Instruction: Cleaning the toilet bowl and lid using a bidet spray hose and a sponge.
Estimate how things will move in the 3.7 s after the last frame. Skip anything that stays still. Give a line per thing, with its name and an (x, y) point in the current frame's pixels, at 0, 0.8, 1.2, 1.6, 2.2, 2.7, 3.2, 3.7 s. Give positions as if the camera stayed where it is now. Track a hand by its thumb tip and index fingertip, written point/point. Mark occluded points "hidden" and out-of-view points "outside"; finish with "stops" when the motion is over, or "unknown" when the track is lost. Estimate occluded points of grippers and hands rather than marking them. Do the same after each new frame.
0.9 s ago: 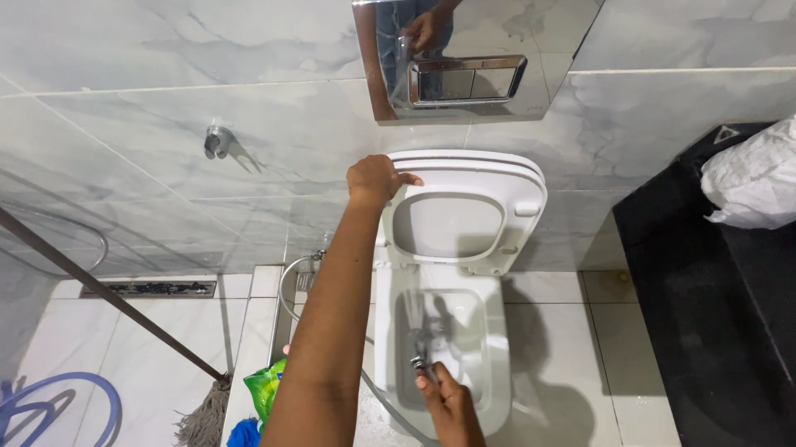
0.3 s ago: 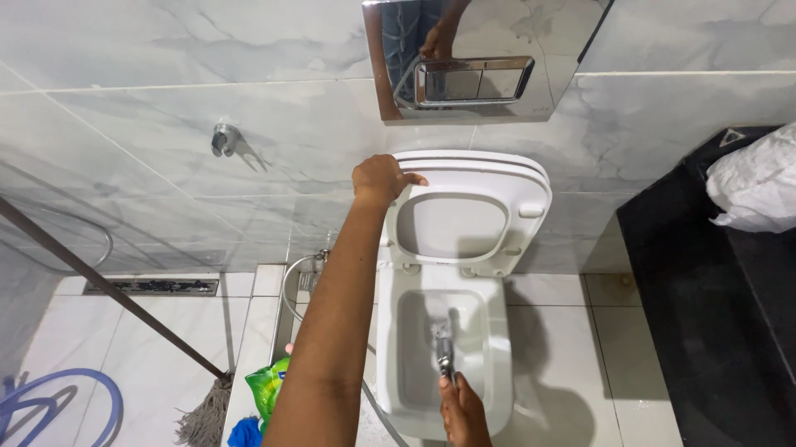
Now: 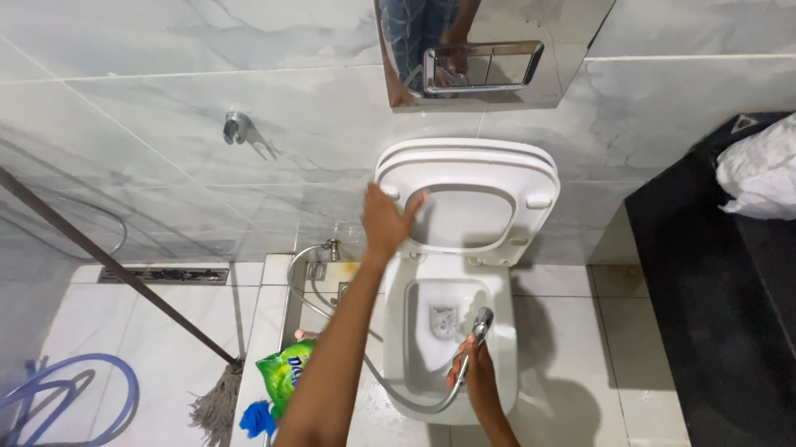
chrome bidet sprayer with hose: (479, 329) (459, 365) (458, 373) (462, 378) (351, 277) (205, 79) (207, 77) (198, 78)
left hand: (426, 206)/(383, 197) (453, 380)/(459, 392) (457, 388)/(454, 406) (460, 395)/(460, 404) (360, 305)/(356, 287) (244, 132)/(213, 116) (240, 122)/(224, 97) (226, 123)/(215, 97)
right hand: (471, 336)/(459, 353) (466, 311)/(461, 322) (456, 322)/(461, 323) (461, 329)/(465, 340) (461, 381)/(461, 381) (478, 385)/(475, 388) (496, 379)/(492, 382) (511, 389)/(507, 392)

